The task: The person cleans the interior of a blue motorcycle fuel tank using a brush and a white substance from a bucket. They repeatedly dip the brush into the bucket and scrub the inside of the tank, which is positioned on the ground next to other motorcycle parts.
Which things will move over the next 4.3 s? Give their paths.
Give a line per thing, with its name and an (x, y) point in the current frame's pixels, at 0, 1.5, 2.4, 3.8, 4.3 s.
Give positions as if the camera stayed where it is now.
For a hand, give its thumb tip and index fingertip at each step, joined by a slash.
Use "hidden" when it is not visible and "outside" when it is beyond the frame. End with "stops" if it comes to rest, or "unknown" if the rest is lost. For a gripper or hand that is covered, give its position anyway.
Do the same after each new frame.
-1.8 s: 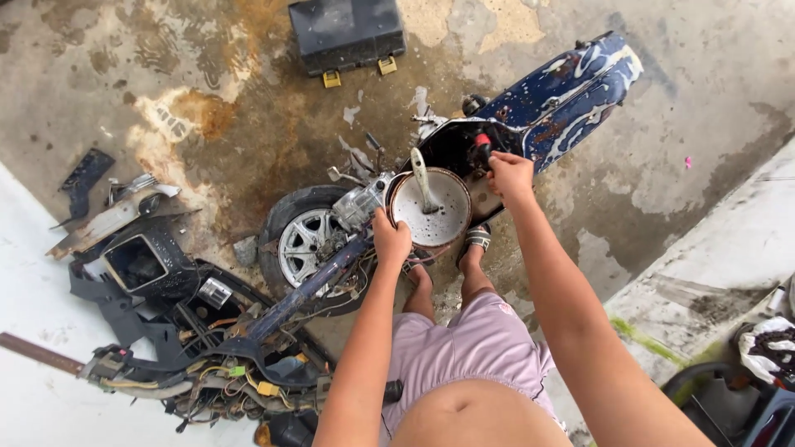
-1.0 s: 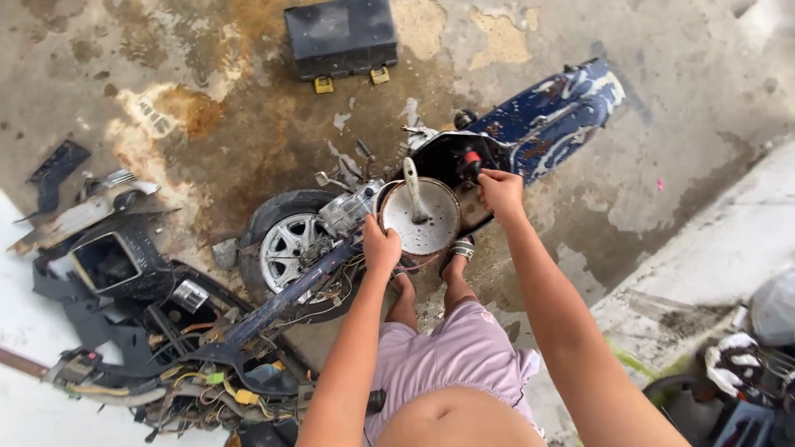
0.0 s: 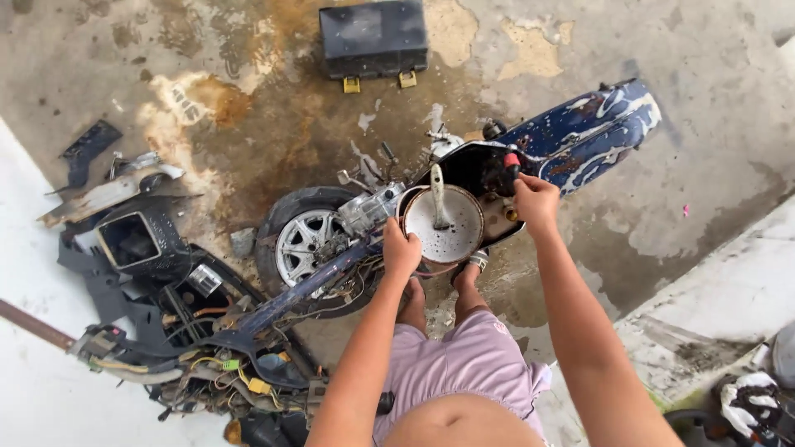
small round bucket of white foam with a pale paintbrush: (441, 226) (443, 224) (441, 225) (436, 229) (430, 242)
black-handled brush with red collar: (512, 164) (505, 170) (509, 168) (466, 216) (507, 233)
left hand: (409, 236)/(405, 223) (412, 236)/(408, 223) (411, 237)/(407, 224) (405, 243)/(393, 230) (394, 252)/(384, 242)
right hand: (516, 183)/(516, 176) (512, 190)/(512, 182) (521, 187)/(520, 180) (454, 223)/(457, 231) (489, 233)/(490, 230)

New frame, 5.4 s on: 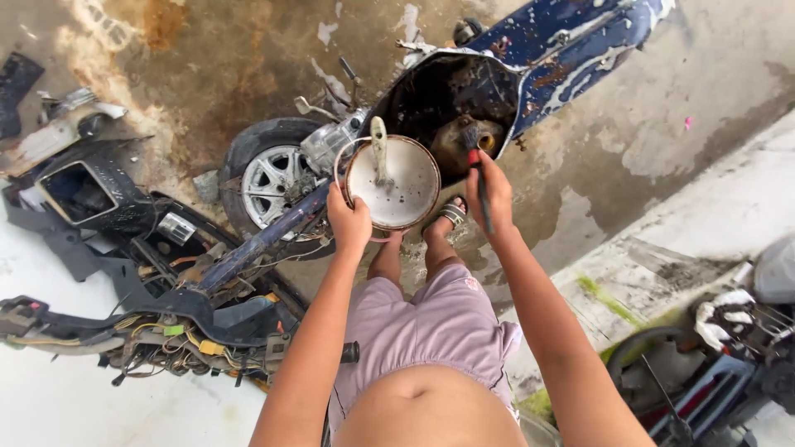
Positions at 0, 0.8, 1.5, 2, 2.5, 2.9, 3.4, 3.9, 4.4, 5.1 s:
black-handled brush with red collar: (478, 178) (465, 179) (469, 179) (478, 199) (479, 195) (472, 199) (499, 190) (505, 185) (482, 194) (494, 187)
left hand: (354, 198)/(348, 186) (352, 197)/(346, 182) (354, 198)/(350, 182) (358, 202)/(335, 183) (357, 199)/(336, 182) (358, 196)/(337, 178) (358, 198)/(335, 175) (353, 194)/(338, 172) (356, 198)/(338, 178) (358, 192)/(354, 180)
right hand: (474, 171)/(478, 152) (457, 173)/(467, 152) (461, 173)/(468, 152) (468, 196)/(468, 175) (467, 190)/(469, 173) (459, 193)/(459, 173) (489, 182)/(485, 171) (498, 175)/(501, 163) (477, 185)/(478, 172) (485, 179)/(490, 163)

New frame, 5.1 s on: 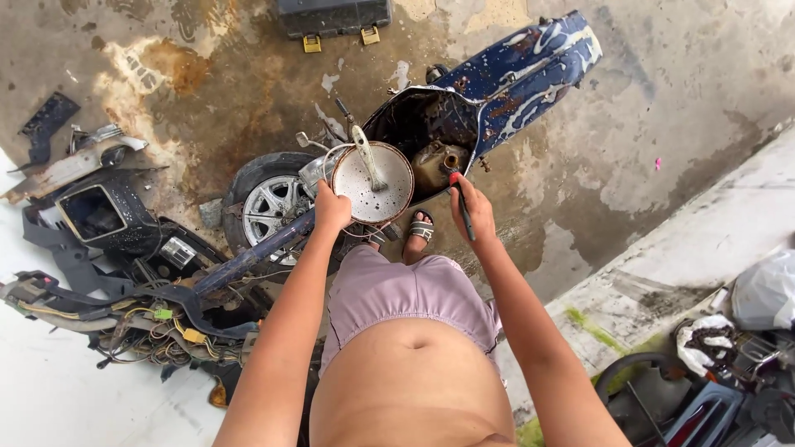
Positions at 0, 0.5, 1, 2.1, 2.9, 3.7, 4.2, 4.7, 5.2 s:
black-handled brush with red collar: (460, 196) (471, 175) (474, 181) (469, 153) (471, 130) (444, 114) (435, 114) (455, 112) (480, 139)
left hand: (339, 198)/(337, 189) (337, 194)/(331, 184) (337, 198)/(321, 182) (342, 192)/(320, 178) (341, 189)/(337, 181) stops
right hand: (452, 190)/(456, 175) (464, 168)/(464, 156) (476, 172)/(473, 163) (461, 142)/(456, 140) (460, 128)/(457, 136) (434, 122)/(437, 132) (427, 122)/(433, 129) (445, 118)/(447, 126) (472, 136)/(461, 137)

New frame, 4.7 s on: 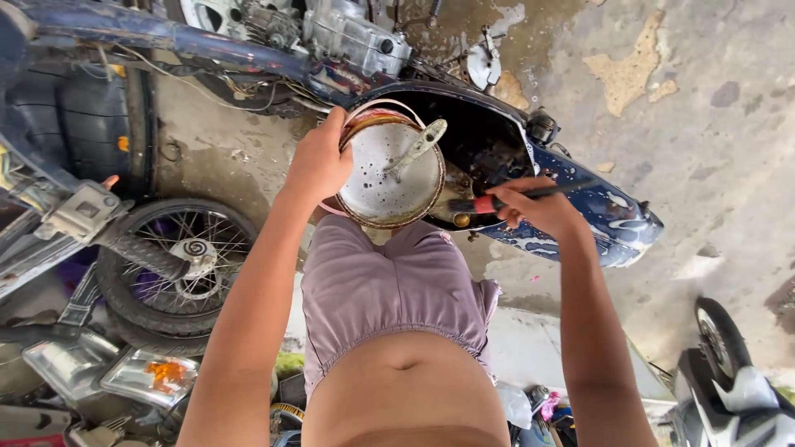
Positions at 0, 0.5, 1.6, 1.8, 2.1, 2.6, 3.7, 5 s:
black-handled brush with red collar: (512, 199) (496, 234) (465, 265) (460, 267) (477, 264) (495, 242) (502, 243) (493, 198)
left hand: (350, 149)/(348, 125) (351, 142)/(356, 128) (354, 136)/(349, 124) (353, 134)/(341, 110) (348, 132)/(344, 121) (354, 134)/(351, 127) (357, 135)/(357, 128) (347, 134)/(350, 123)
right hand: (500, 194)/(491, 195) (496, 225)/(488, 212) (470, 262)/(473, 246) (465, 264)/(471, 250) (480, 258)/(483, 245) (494, 233)/(488, 222) (509, 232)/(499, 218) (492, 189)/(481, 201)

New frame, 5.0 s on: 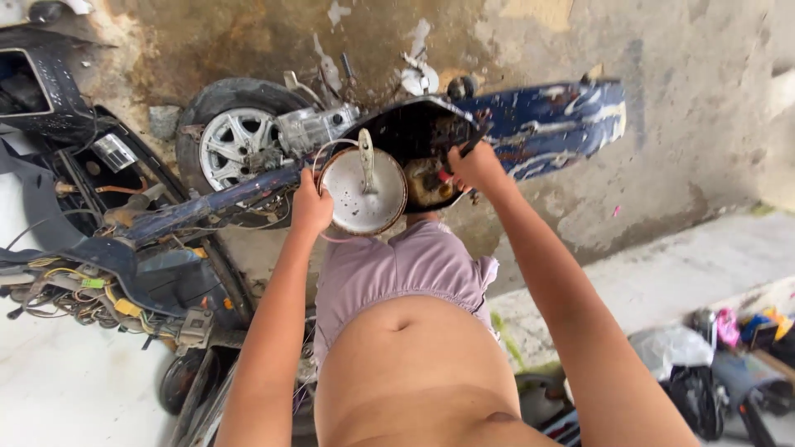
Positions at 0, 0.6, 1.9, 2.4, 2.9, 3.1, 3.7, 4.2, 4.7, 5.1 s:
black-handled brush with red collar: (457, 161) (471, 148) (468, 154) (463, 158) (377, 181) (459, 140) (488, 144) (460, 134) (483, 117) (483, 144)
right hand: (449, 155)/(452, 169) (465, 159)/(473, 172) (458, 151)/(473, 162) (451, 161)/(469, 170) (357, 190)/(377, 204) (439, 132)/(438, 142) (476, 136)/(488, 156) (440, 126)/(440, 140) (460, 107)/(458, 121) (466, 145)/(478, 160)

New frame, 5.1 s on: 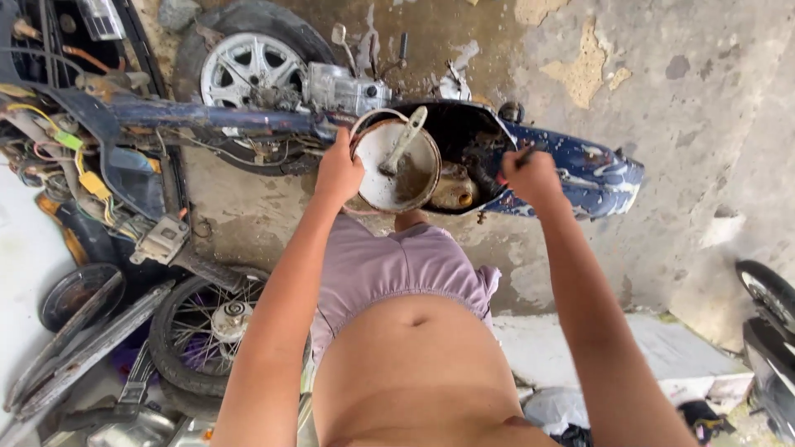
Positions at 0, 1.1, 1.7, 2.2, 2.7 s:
black-handled brush with red collar: (514, 166) (500, 158) (497, 140) (502, 129) (513, 125)
right hand: (499, 161)/(503, 179) (494, 150)/(502, 166) (489, 132)/(476, 143) (495, 133)/(506, 149) (498, 127)/(506, 139)

